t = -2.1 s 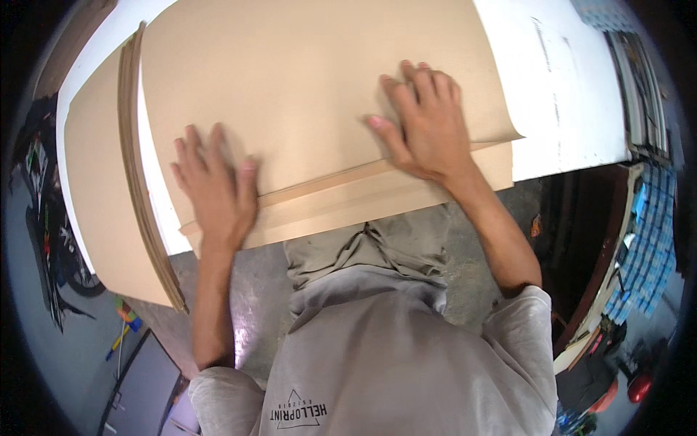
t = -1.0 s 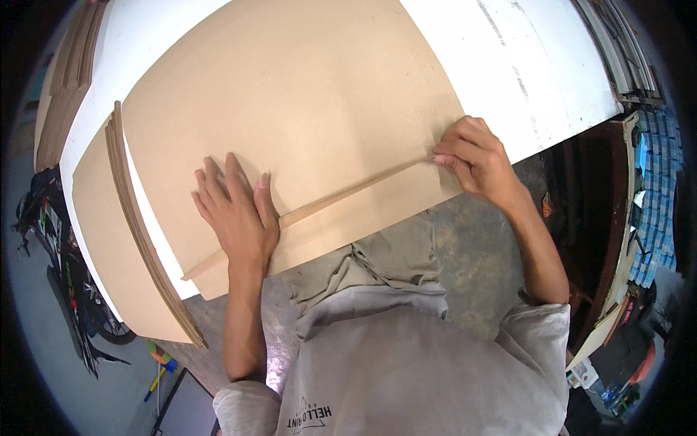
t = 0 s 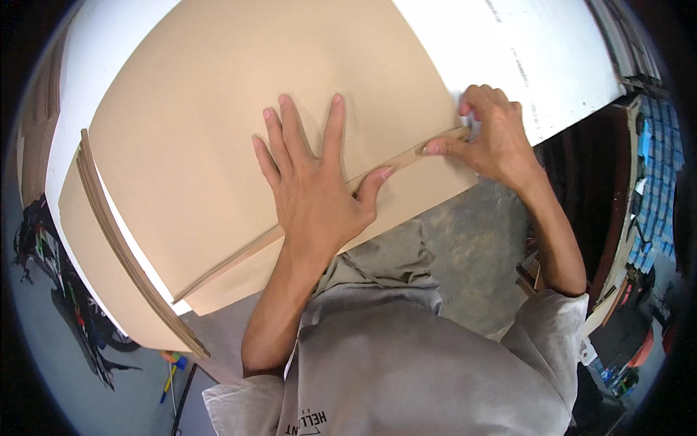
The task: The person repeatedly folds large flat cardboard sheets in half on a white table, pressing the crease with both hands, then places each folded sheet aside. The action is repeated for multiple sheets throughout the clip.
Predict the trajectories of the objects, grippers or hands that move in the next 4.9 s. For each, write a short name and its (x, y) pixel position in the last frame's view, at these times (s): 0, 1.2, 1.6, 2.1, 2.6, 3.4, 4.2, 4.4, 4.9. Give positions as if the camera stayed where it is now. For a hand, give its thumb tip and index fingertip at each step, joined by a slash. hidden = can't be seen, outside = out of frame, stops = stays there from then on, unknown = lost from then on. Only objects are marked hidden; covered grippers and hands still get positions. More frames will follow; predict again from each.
brown cardboard sheet: (267, 111) (223, 132) (216, 138) (232, 131) (217, 118) hidden (107, 274) stops
brown cardboard sheet: hidden hidden hidden hidden hidden (166, 242) (224, 159) (230, 156) (232, 161)
left hand: (383, 168)/(341, 99) (255, 190)/(212, 160) (178, 230)/(146, 216) (171, 240)/(145, 220) (256, 235)/(237, 217) (85, 410)/(85, 410) (211, 286)/(185, 273) (210, 284)/(178, 271) (209, 287)/(183, 277)
right hand: (436, 143)/(466, 104) (275, 145)/(285, 86) (228, 189)/(229, 138) (336, 100)/(348, 38) (529, 60)/(501, 29) (488, 72)/(495, 55) (433, 168)/(433, 135) (433, 171)/(434, 139) (437, 164)/(420, 145)

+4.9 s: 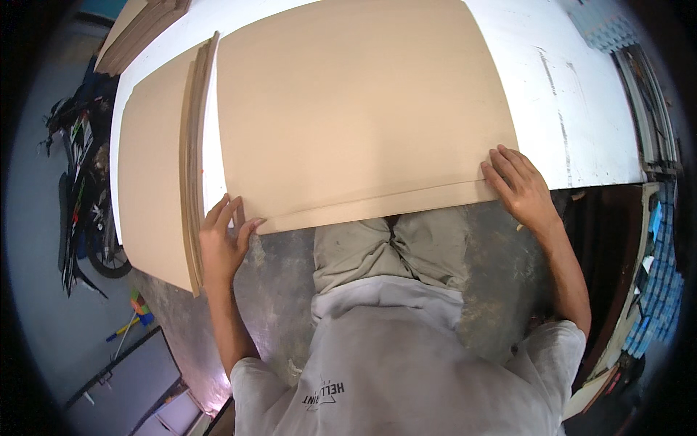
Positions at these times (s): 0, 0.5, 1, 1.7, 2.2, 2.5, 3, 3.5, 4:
brown cardboard sheet: (362, 109) (359, 104) (359, 97) (364, 101) (376, 104) (380, 100) (370, 109) (343, 115) (336, 117)
left hand: (256, 221)/(235, 200) (263, 222)/(239, 199) (330, 209)/(331, 199) (336, 190)/(333, 151) (387, 161)/(371, 117) (391, 171)/(378, 135) (335, 213)/(333, 200) (277, 224)/(277, 213) (285, 218)/(278, 212)
right hand: (495, 183)/(488, 162) (502, 193)/(492, 167) (465, 198)/(459, 180) (427, 190)/(426, 172) (397, 188)/(399, 134) (489, 190)/(494, 171) (504, 198)/(502, 187) (514, 193)/(512, 183) (342, 212)/(344, 204)

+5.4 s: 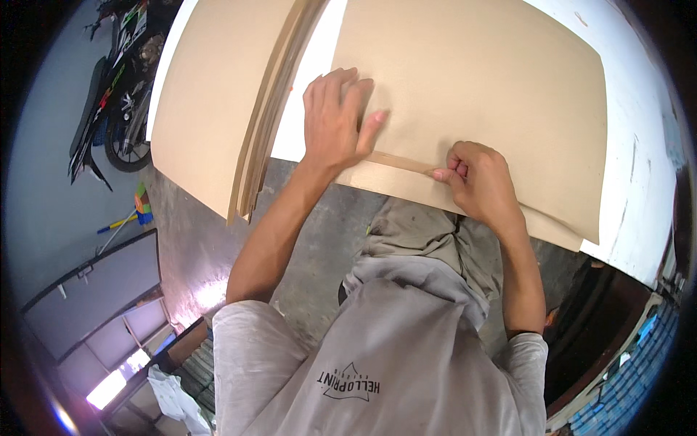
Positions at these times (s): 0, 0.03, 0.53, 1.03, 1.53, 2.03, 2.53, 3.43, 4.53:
brown cardboard sheet: (470, 89) (472, 90) (514, 94) (537, 108) (537, 111) (502, 91) (485, 83) (480, 88) (452, 88)
left hand: (387, 109)/(366, 74) (384, 108)/(364, 75) (393, 102)/(381, 75) (526, 157)/(525, 118) (529, 162)/(527, 120) (543, 172)/(537, 135) (485, 125)/(465, 97) (380, 96)/(357, 62) (347, 191)/(322, 181)
right hand: (437, 174)/(458, 173) (436, 176)/(458, 174) (534, 205)/(540, 208) (566, 222)/(571, 226) (566, 209)/(589, 201) (538, 161)/(560, 138) (479, 135)/(502, 108) (415, 111)/(444, 89) (481, 202)/(482, 188)

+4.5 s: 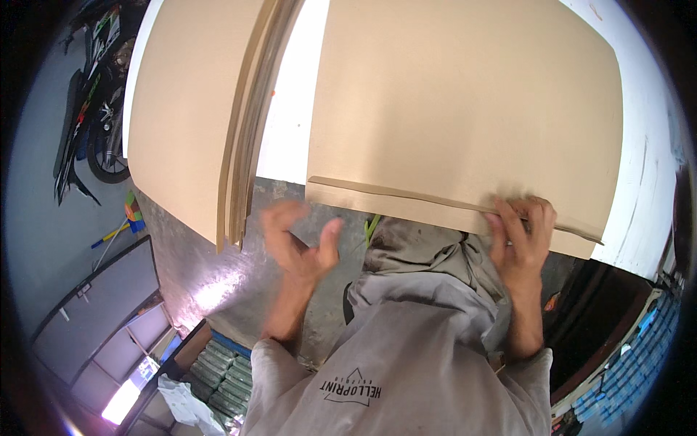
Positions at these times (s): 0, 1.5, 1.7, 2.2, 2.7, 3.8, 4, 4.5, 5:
brown cardboard sheet: (468, 93) (118, 100) (183, 85) (199, 69) stops
brown cardboard sheet: hidden (492, 93) (492, 93) (492, 93) (492, 105) (489, 113) (492, 114) (487, 115) (483, 125)
left hand: (344, 213)/(315, 204) (183, 107)/(185, 101) (229, 114)/(230, 112) (436, 225)/(442, 208) (453, 229)/(461, 211) (450, 225)/(454, 210) (410, 216)/(414, 204) (387, 207)/(395, 200) (386, 208)/(390, 208)
right hand: (492, 216)/(496, 204) (544, 276)/(556, 270) (540, 269)/(551, 262) (508, 233)/(519, 223) (509, 238)/(517, 228) (519, 238)/(531, 234) (519, 236)/(530, 233) (523, 238)/(535, 237) (522, 244)/(536, 240)

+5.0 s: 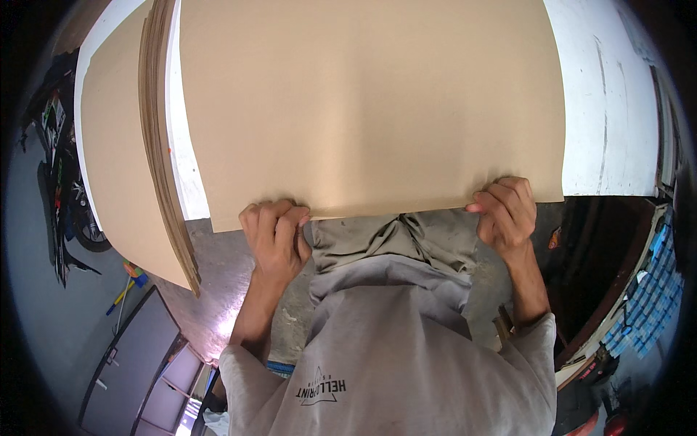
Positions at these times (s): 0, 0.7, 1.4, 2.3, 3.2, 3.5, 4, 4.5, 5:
brown cardboard sheet: (370, 93) (356, 109) (366, 95) (365, 57) (398, 49) (390, 53) (389, 49) (361, 55) (376, 49)
left hand: (299, 212)/(301, 211) (304, 226)/(304, 215) (339, 200)/(287, 146) (367, 147)/(329, 91) (357, 122)/(313, 76) unknown
right hand: (467, 203)/(480, 195) (471, 208)/(486, 200) (470, 186)/(481, 138) (406, 116)/(426, 67) (435, 147)/(463, 101) (496, 147)/(518, 110) (513, 126)/(529, 92) (366, 130)/(397, 74) (402, 132)/(407, 84)

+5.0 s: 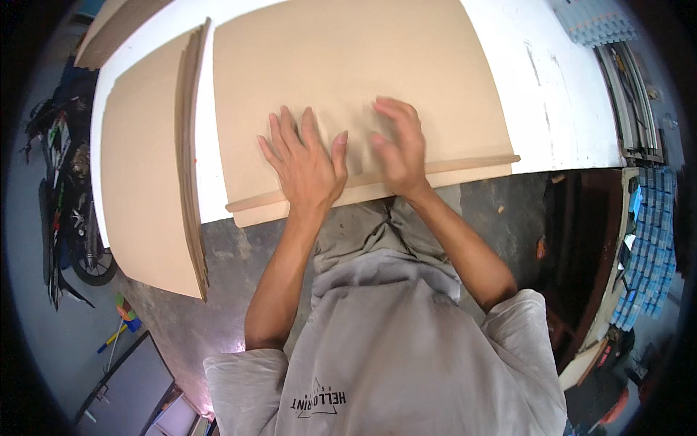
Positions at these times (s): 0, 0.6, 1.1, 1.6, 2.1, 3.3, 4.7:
brown cardboard sheet: (354, 85) (356, 72) hidden (127, 194) (145, 170) stops
brown cardboard sheet: hidden (346, 90) (346, 90) (346, 90) (346, 90) (357, 107) (355, 108)
left hand: (340, 137)/(305, 112) (377, 153)/(370, 153) unknown
right hand: (376, 140)/(377, 108) (521, 187)/(506, 175) (497, 204)/(484, 197) (459, 220)/(451, 212) (440, 194)/(443, 178) (439, 191)/(441, 178) (424, 192)/(424, 181)

